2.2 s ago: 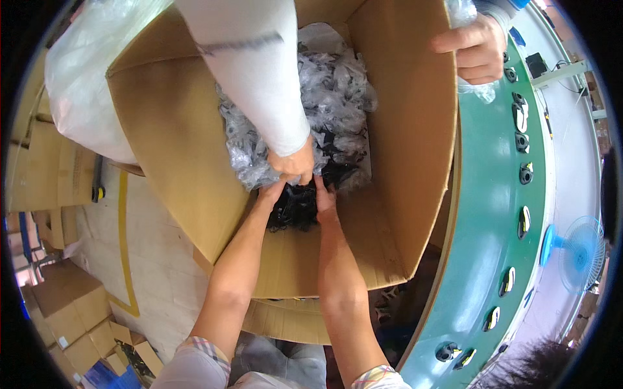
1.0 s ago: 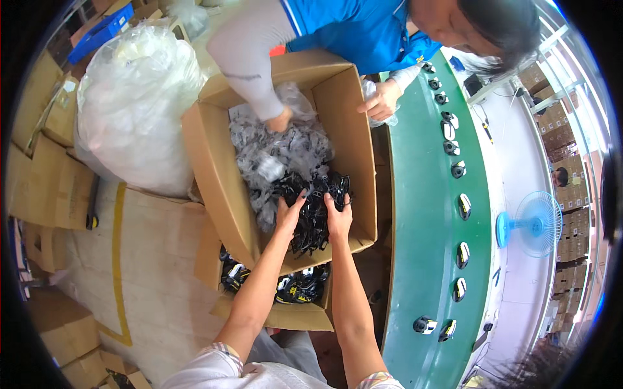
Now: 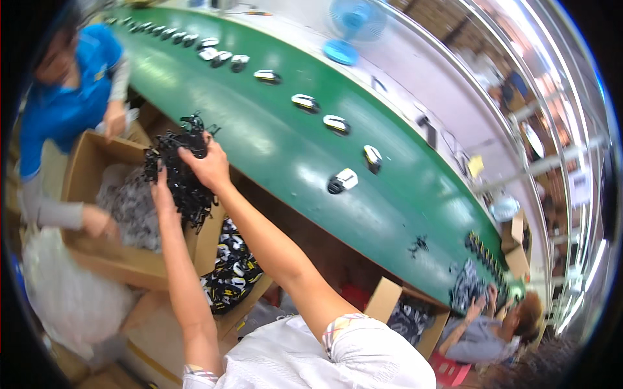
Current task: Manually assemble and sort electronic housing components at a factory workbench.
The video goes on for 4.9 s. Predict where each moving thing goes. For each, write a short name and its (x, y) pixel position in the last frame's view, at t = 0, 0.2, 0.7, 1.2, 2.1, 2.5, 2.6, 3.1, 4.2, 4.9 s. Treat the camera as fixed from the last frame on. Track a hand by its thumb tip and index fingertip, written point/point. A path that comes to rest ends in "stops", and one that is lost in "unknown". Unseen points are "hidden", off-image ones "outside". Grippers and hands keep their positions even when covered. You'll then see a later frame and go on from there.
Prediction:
bunch of black plastic clips: (185, 173) (239, 152) (391, 199) (411, 229) (412, 234) (409, 234) (408, 233) (408, 233) (400, 241) (396, 250)
left hand: (164, 164)/(165, 161) (218, 139)/(215, 137) (387, 182)/(373, 171) (410, 226)/(396, 207) (404, 228)/(400, 209) (393, 225)/(389, 202) (390, 228)/(386, 200) (364, 211)/(363, 195) (414, 215)/(411, 203) (415, 238)/(417, 229)
right hand: (183, 152)/(207, 131) (248, 135)/(271, 124) (405, 194)/(411, 192) (412, 243)/(424, 241) (421, 250)/(435, 252) (423, 256)/(436, 257) (426, 260)/(438, 261) (431, 257)/(439, 255) (437, 259)/(436, 253) (426, 235)/(430, 229)

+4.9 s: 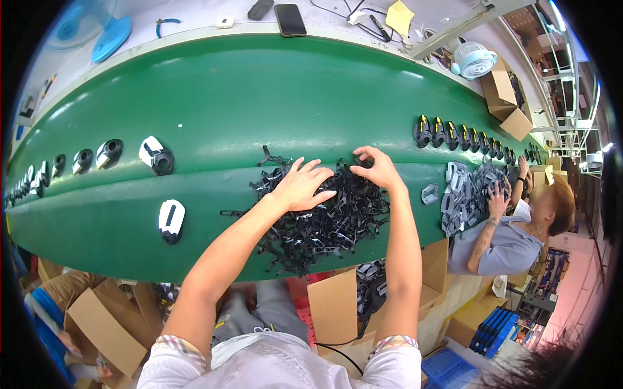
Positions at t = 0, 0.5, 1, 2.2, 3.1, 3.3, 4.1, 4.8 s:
red plastic stool: (300, 297) (300, 297) (300, 297) (327, 324) (304, 309) hidden hidden hidden
left hand: (332, 194)/(332, 173) (288, 164)/(282, 155) (262, 183)/(257, 164) (212, 262)/(208, 235) (229, 249)/(231, 229) (220, 259)/(223, 237) (219, 265)/(222, 248) (229, 258)/(226, 235)
right hand: (354, 169)/(360, 152) (363, 169)/(369, 161) (371, 168)/(377, 161) (264, 234)/(267, 236) (301, 278)/(303, 273) (385, 234)/(388, 229) (371, 201)/(377, 198) (258, 196)/(262, 186)

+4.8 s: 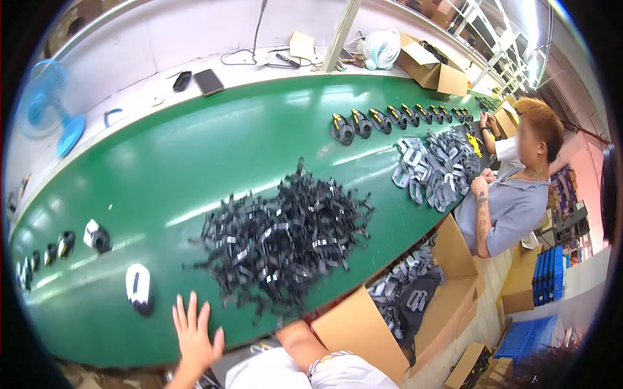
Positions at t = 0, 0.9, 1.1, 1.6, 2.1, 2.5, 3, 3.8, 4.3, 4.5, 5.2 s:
white and black mouse shell: (139, 288) (139, 288) (139, 288) (139, 288) (139, 288) (139, 288) (140, 283) (231, 303) (239, 282) (240, 280) (238, 288)
black plastic clip: hidden hidden hidden hidden hidden (396, 219) (383, 223) (299, 295) (267, 282) (254, 284) (245, 291)
left hand: (219, 333)/(206, 308) (243, 336)/(239, 331) unknown
right hand: (239, 269)/(239, 259) (248, 344)/(236, 337) (328, 316)/(322, 315) (427, 222)/(428, 218) (415, 218)/(418, 211) (392, 218)/(399, 201) (370, 222)/(387, 207) (297, 309)/(297, 278) (276, 292)/(281, 257) (264, 285)/(268, 254) (257, 292)/(258, 262)

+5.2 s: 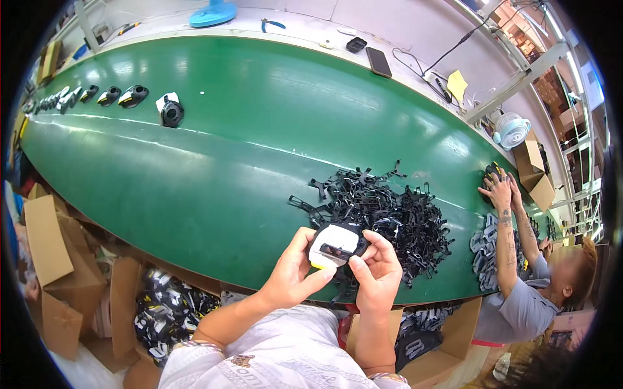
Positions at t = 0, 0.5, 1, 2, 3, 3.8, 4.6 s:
white and black mouse shell: (336, 247) (333, 255) (344, 263) (328, 262) (277, 126) stops
black plastic clip: (339, 253) (336, 269) (331, 270) (322, 272) hidden hidden hidden
black plastic clip: hidden hidden hidden hidden hidden (386, 155) (386, 232)
left hand: (336, 266)/(327, 244) (327, 262)/(318, 259) (337, 270)/(329, 258) (309, 254)/(304, 257) (255, 141)/(252, 125) (214, 305)/(205, 304) (112, 309)/(114, 294)
right hand: (352, 260)/(369, 234) (343, 274)/(369, 239) (340, 277)/(369, 244) (330, 290)/(350, 248) (360, 312)/(363, 300) (400, 163)/(397, 153) (389, 226)/(389, 223)

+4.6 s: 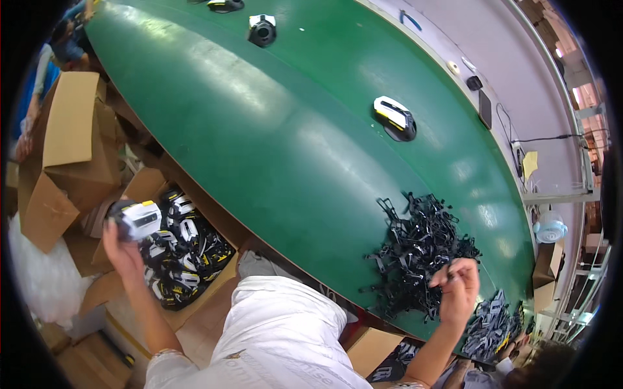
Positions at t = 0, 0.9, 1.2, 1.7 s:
white and black mouse shell: (134, 220) (374, 281) (391, 282) (402, 261)
black plastic clip: (450, 276) (424, 300) (432, 279) (443, 288)
left hand: (118, 220)/(128, 204) (394, 243)/(397, 245) (403, 246)/(404, 244) (382, 255)/(389, 248)
right hand: (455, 272)/(457, 269) (424, 304)/(430, 288) (438, 288)/(439, 275) (446, 293)/(452, 285)

